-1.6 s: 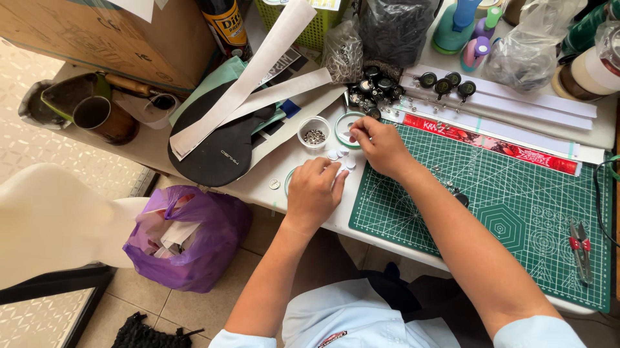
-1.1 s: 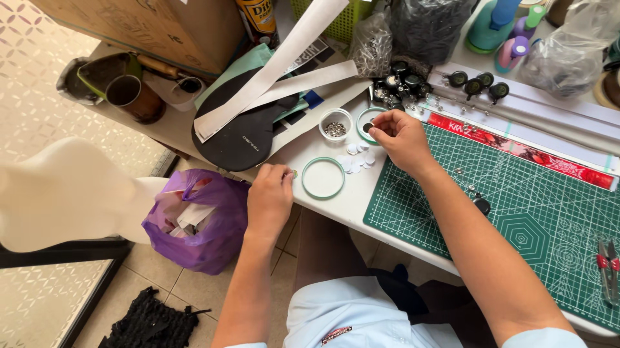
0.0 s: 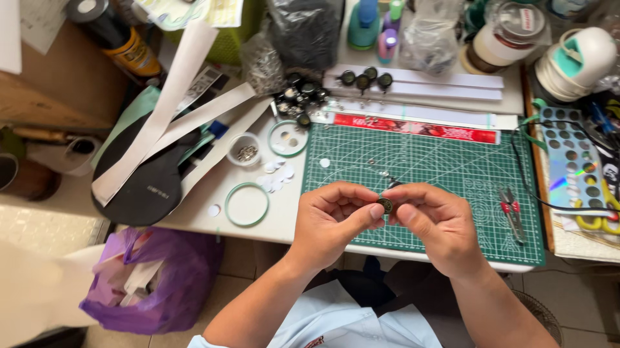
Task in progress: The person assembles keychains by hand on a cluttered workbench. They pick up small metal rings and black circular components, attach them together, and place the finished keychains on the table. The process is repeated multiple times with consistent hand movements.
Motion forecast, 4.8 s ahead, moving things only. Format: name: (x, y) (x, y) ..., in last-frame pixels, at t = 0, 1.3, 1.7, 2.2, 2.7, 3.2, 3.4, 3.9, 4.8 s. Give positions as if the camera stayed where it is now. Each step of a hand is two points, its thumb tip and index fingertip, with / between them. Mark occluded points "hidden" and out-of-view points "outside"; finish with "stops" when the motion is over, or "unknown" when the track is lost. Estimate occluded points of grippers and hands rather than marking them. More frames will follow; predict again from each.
dark round sticker: (385, 205) (407, 136) (408, 136) (408, 135) (404, 141) stops
left hand: (374, 212)/(374, 199) (406, 141)/(407, 139) (404, 140)/(408, 138) (405, 139)/(409, 138) (403, 145)/(402, 143) (402, 141)/(404, 143) (402, 140)/(405, 142) (401, 138)/(406, 142) (405, 142)/(405, 140)
right hand: (403, 209)/(391, 198) (412, 141)/(411, 132) (411, 144)/(409, 134) (411, 143)/(408, 136) (407, 148)/(408, 133) (408, 145)/(409, 137) (409, 144)/(416, 136) (407, 146)/(408, 138) (410, 146)/(410, 137)

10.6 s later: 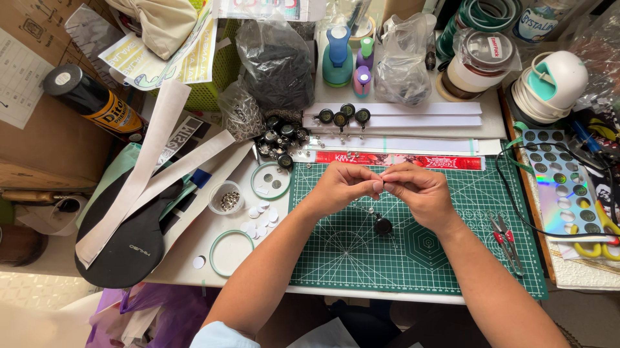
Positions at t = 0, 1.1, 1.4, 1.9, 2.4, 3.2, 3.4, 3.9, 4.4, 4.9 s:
dark round sticker: (383, 181) (388, 166) (384, 168) (387, 199) (379, 198) (396, 205) (398, 206) (390, 203) (373, 184) (370, 188)
black badge reel with metal clip: (383, 226) (383, 226) (383, 226) (383, 226) (383, 226) (383, 226) (383, 226) (383, 226) (383, 223) (389, 189)
left hand: (377, 185)/(383, 183) (333, 166)/(327, 166) (268, 170)/(269, 170) (384, 206)/(385, 202) (366, 201)/(374, 204) (381, 210)/(384, 209) (388, 213)/(388, 210) (385, 207)/(387, 207) (369, 184)/(370, 185) (365, 187)/(364, 190)
right hand: (389, 187)/(385, 180) (396, 171)/(392, 169) (387, 173)/(385, 169) (392, 212)/(394, 215) (382, 229)/(390, 220) (405, 209)/(402, 207) (408, 210)/(404, 206) (398, 207)/(393, 204) (376, 235)/(387, 214) (394, 201)/(388, 174)

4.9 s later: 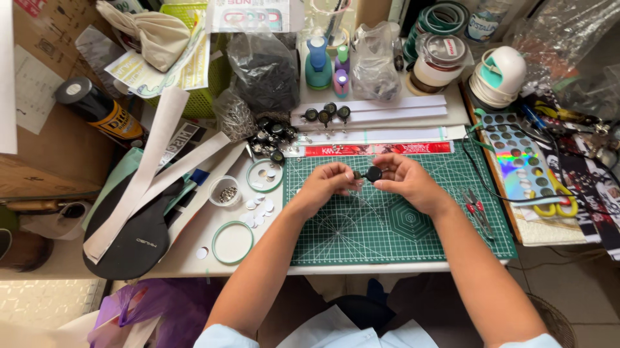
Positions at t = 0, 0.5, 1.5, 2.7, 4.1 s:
dark round sticker: (356, 175) (359, 180) (362, 186) stops
black badge reel with metal clip: (373, 174) (364, 183) (364, 187) stops
left hand: (352, 175)/(352, 178) (351, 181)/(353, 183) (354, 186)/(354, 189) stops
right hand: (378, 185)/(372, 162) (370, 189)/(359, 174) (371, 184)/(358, 175) (370, 188)/(356, 178) (367, 193)/(357, 178)

